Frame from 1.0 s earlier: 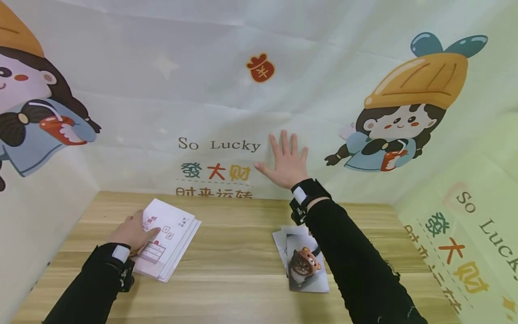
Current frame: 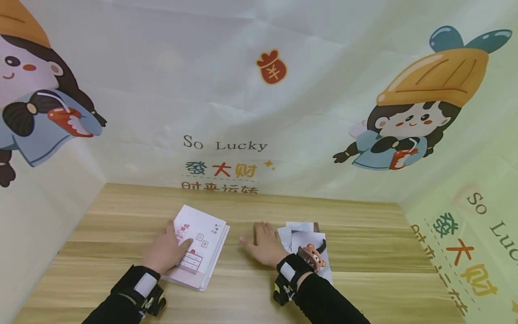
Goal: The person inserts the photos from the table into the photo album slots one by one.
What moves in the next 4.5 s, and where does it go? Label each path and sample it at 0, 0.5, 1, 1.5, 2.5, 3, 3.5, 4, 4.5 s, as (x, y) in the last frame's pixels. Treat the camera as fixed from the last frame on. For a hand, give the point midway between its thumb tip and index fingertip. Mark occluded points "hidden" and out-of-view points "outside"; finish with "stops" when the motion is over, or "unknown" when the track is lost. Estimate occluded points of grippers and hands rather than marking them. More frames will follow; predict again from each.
white photo album: (197, 247) (222, 259) (240, 256) (240, 257) (240, 255) (235, 251) (220, 257) (209, 258) hidden
left hand: (180, 226) (202, 240) (221, 246) (233, 260) (228, 260) (224, 257) (203, 257) (162, 269) unknown
right hand: (244, 225) (239, 245) (248, 238) (253, 235) (251, 225) (234, 222) (230, 234) (274, 240) (306, 250)

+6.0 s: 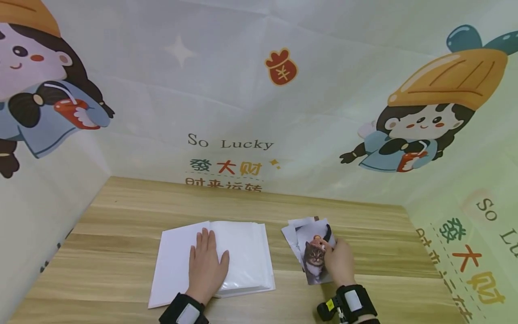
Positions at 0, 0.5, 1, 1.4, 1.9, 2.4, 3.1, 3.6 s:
photo of cat in orange hat: (316, 251) (293, 210) (248, 190) (243, 186) (237, 193) stops
left hand: (216, 237) (215, 229) (214, 228) (213, 227) (213, 227) (214, 225) (208, 196) (216, 196)
right hand: (319, 240) (298, 199) (258, 186) (246, 188) (243, 191) (246, 193) stops

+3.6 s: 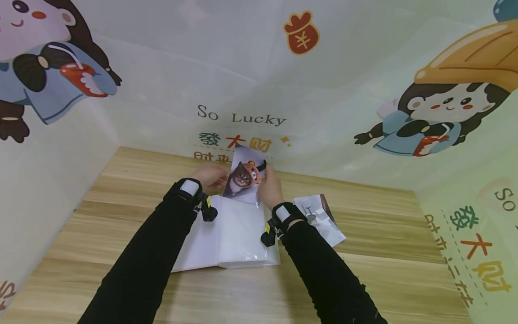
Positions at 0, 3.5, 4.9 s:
photo of cat in orange hat: (246, 176) (240, 229) hidden
left hand: (224, 174) (231, 189) (228, 195)
right hand: (257, 171) (255, 204) (223, 192)

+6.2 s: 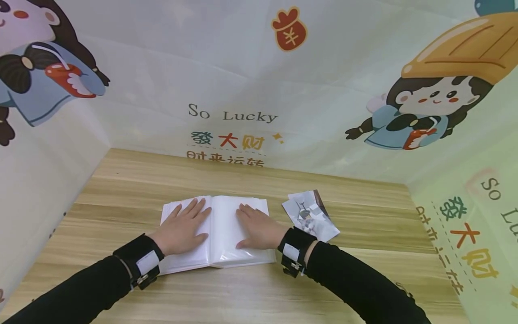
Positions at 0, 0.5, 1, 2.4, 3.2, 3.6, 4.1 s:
white photo album: (211, 232) (211, 233) (209, 234) (226, 238) (241, 244) stops
photo of gray cat: (312, 217) (312, 217) (311, 219) (311, 209) (259, 167) (240, 162) (233, 170)
left hand: (207, 218) (204, 220) (204, 221) (220, 227) (223, 225) (212, 212) (211, 211)
right hand: (233, 224) (250, 214) (297, 197) (308, 190) (263, 154) (253, 157) (245, 166)

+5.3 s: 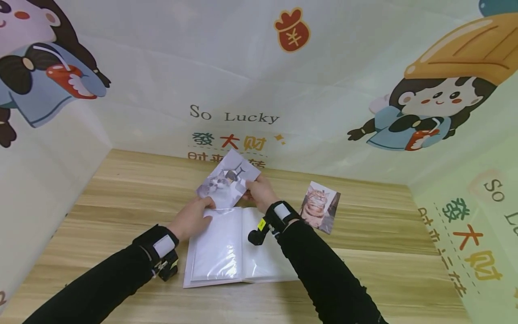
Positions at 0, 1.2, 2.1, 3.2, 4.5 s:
photo of gray cat: (228, 181) (229, 185) (227, 186) (222, 199) (219, 205)
left hand: (211, 210) (201, 207) (202, 207) (202, 182) (219, 175)
right hand: (241, 177) (245, 173) (239, 178) (231, 191) (233, 195)

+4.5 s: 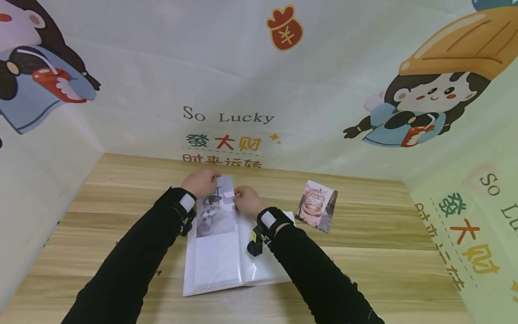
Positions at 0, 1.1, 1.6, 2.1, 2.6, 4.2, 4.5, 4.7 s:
photo of gray cat: (216, 207) (215, 216) (213, 215) (216, 216) (216, 229) (214, 251) (217, 249) (217, 246)
right hand: (229, 196) (228, 205) (228, 232) (217, 183) (215, 194) (220, 243) (230, 265) (230, 261)

